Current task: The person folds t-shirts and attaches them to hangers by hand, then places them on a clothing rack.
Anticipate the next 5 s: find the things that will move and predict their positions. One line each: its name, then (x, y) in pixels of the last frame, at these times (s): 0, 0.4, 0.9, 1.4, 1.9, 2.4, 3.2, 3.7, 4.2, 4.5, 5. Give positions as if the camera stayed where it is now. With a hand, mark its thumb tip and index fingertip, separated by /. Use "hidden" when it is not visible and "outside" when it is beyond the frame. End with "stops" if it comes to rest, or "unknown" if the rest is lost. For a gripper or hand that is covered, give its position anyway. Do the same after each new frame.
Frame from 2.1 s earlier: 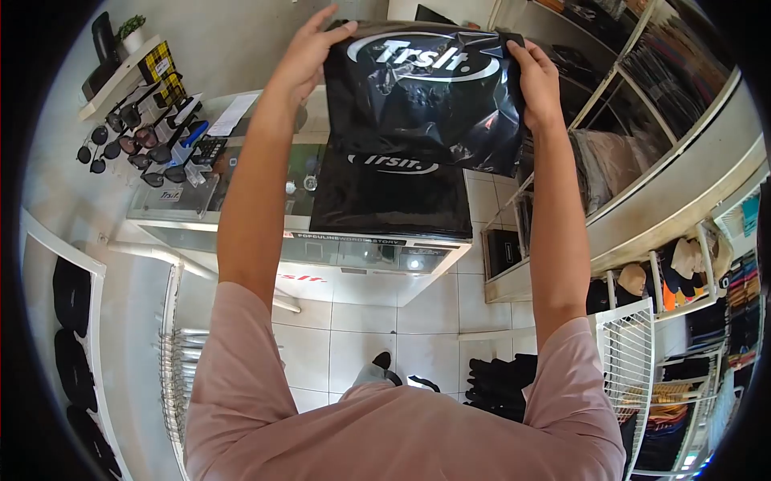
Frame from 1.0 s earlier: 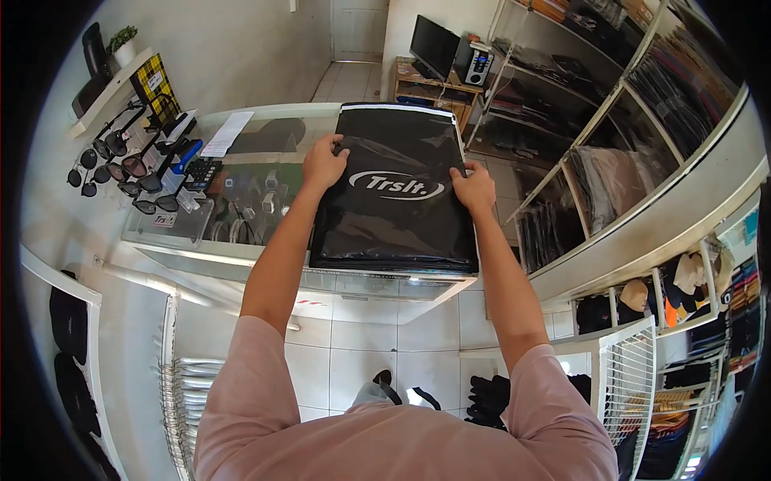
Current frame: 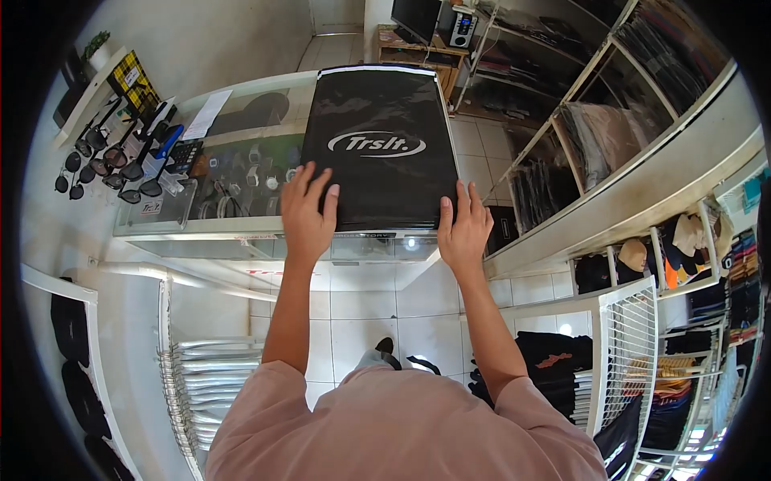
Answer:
black S&C t-shirt: (619, 443) (619, 443) (619, 443) (619, 443) (610, 457) (612, 443) (593, 459) (597, 443) (591, 437) (618, 442) (618, 432)
left hand: (332, 190)/(326, 172) (309, 199)/(303, 187) (454, 299)/(457, 283) (586, 444)/(593, 441) (600, 447)/(602, 445) (578, 473)/(579, 472) (613, 445)/(612, 440) (615, 425)/(622, 413) (634, 427)/(630, 421) (667, 426)/(668, 416) (619, 435)/(634, 400)
right hand: (443, 202)/(461, 183) (447, 200)/(459, 184) (520, 318)/(531, 307) (582, 459)/(588, 457) (582, 472)/(584, 472) (595, 457)/(604, 463) outside outside (617, 460)/(613, 464) (652, 467)/(649, 463) (611, 470)/(613, 469)

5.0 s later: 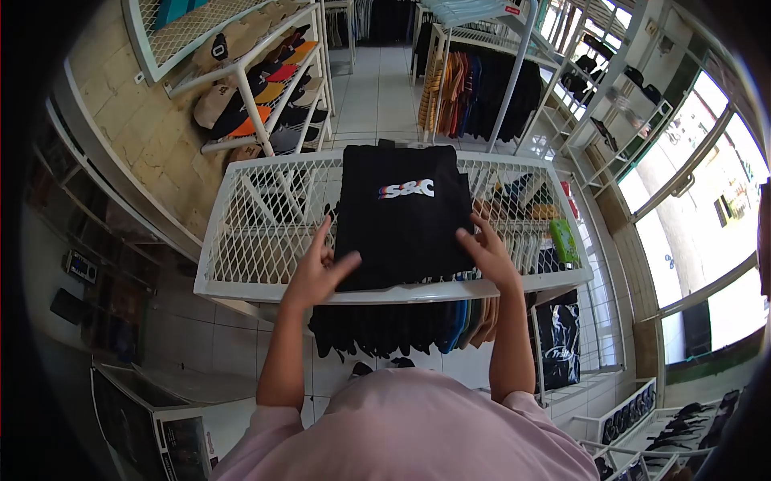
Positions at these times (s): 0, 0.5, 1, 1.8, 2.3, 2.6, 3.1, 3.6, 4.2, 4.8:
black S&C t-shirt: (404, 219) (402, 183) (398, 182) (398, 246) (395, 250) (399, 254) (406, 280) (424, 270) (384, 251) (387, 247)
left hand: (360, 262)/(327, 221) (354, 165)/(330, 138) (340, 188)/(331, 194) (344, 249)/(327, 212) (348, 275)/(322, 238) (355, 295)/(331, 249) (444, 237)/(430, 223) (457, 200)/(449, 199) (362, 185)/(368, 184) (342, 189)/(335, 187)
right hand: (456, 240)/(473, 218) (465, 158)/(478, 146) (452, 192)/(464, 192) (473, 253)/(485, 229) (462, 277)/(473, 263) (458, 297)/(466, 293) (451, 305)/(460, 297) (441, 310)/(460, 296) (413, 217)/(412, 212) (405, 166)/(408, 175)

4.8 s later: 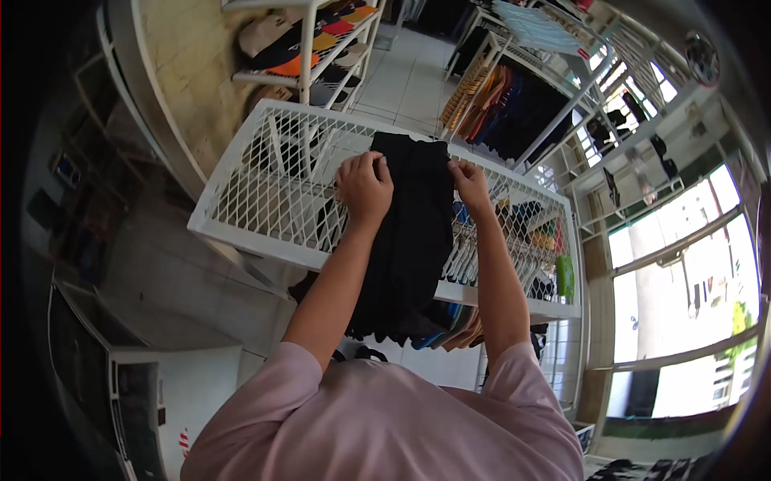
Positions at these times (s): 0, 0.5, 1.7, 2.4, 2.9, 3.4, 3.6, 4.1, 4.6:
black S&C t-shirt: (407, 234) (413, 228) (425, 237) (418, 248) (392, 248) (436, 240) (438, 245) (438, 246) (390, 234)
left hand: (386, 164)/(378, 160) (375, 152)/(369, 149) (323, 275)/(312, 287) (324, 305)/(321, 290) (333, 310)/(325, 292) (399, 345)/(406, 314) (414, 279)/(407, 266) (410, 162)/(398, 158) (270, 89)/(261, 84)
right hand: (449, 162)/(448, 171) (495, 153)/(493, 157) (468, 303)/(468, 311) (508, 302)/(513, 300) (352, 148)/(374, 148) (460, 153)/(462, 149) (481, 193)/(492, 195) (483, 198)/(490, 200) (478, 196)/(483, 199)

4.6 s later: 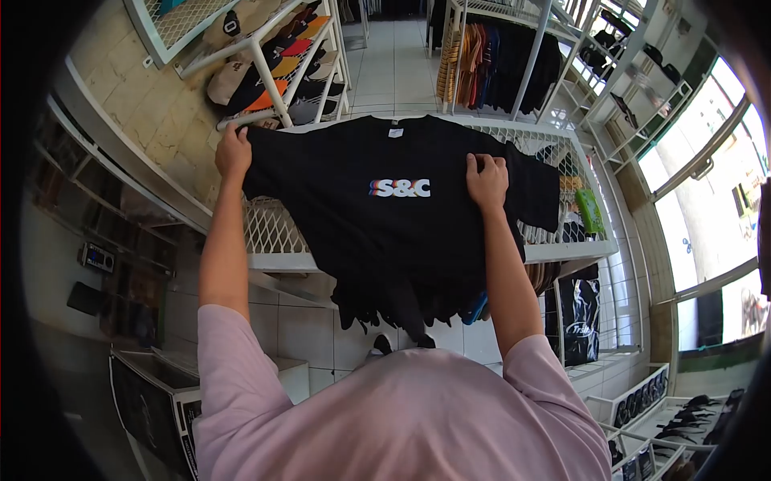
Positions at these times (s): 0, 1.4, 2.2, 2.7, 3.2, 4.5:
black S&C t-shirt: (395, 219) (399, 229) (410, 191) (410, 196) (413, 195) (415, 211)
left hand: (245, 128)/(237, 127) (285, 232)/(299, 222) (323, 133)/(317, 136) (321, 145)/(316, 148) (324, 176)/(319, 171) (298, 272)/(306, 269)
right hand: (469, 156)/(478, 157) (523, 205)/(529, 188) (500, 135)/(523, 124) (499, 141)/(517, 133) (502, 173)/(522, 158) (538, 262)/(551, 246)

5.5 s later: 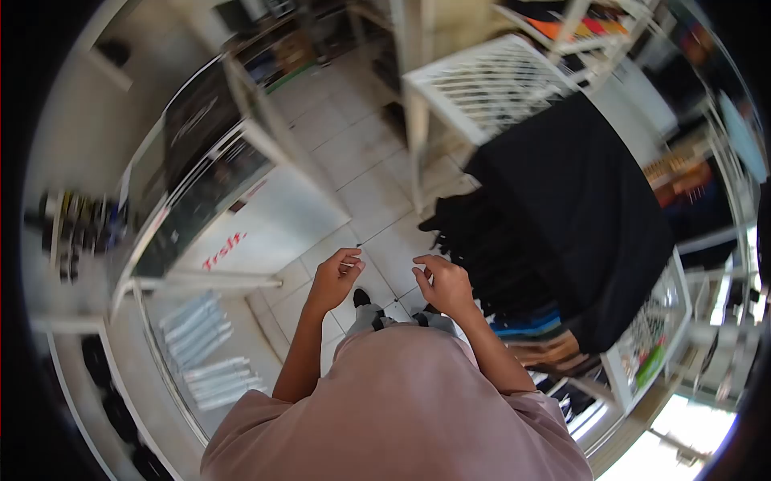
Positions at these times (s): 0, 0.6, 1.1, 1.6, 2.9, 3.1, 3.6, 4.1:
left hand: (361, 266)/(359, 253) (199, 312)/(197, 310) (182, 317)/(180, 315) (182, 320)/(178, 319) (142, 343)/(139, 342) (139, 339)/(136, 337) stops
right hand: (417, 272)/(417, 264) (218, 297)/(216, 294) (193, 301)/(183, 299) (189, 298)/(180, 297) (148, 331)/(149, 327) (147, 330)/(147, 326) (141, 333)/(140, 329) (150, 327)/(147, 324)

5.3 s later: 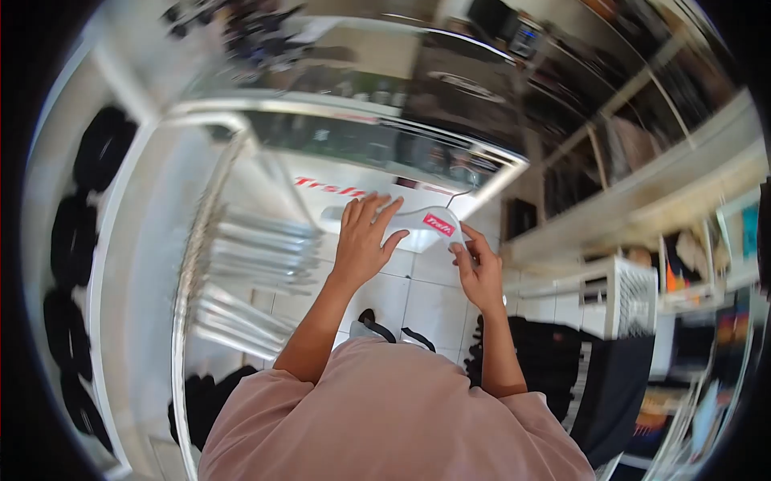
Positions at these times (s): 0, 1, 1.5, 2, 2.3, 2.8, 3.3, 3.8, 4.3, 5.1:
black S&C t-shirt: (614, 391) (614, 391) (609, 409) (616, 407) (614, 405) stops
white hanger with red label: (438, 224) (572, 442) (561, 438) (593, 425) (587, 463) (595, 444) hidden hidden hidden hidden
left hand: (402, 227)/(399, 200) (585, 402)/(603, 402) (611, 403)/(617, 404) (612, 401)/(619, 404) (606, 401)/(613, 404) (616, 387)/(623, 385) (618, 383)/(625, 379) (622, 394)/(625, 388) (613, 393)/(625, 380) (603, 372)/(614, 371)
right hand: (456, 247)/(460, 229) (556, 459)/(575, 456) (545, 456)/(563, 454) (579, 456)/(588, 461) (586, 458)/(599, 462) (596, 450)/(602, 450) outside (606, 456)/(605, 458) (600, 433)/(599, 444) (573, 461)/(585, 460)

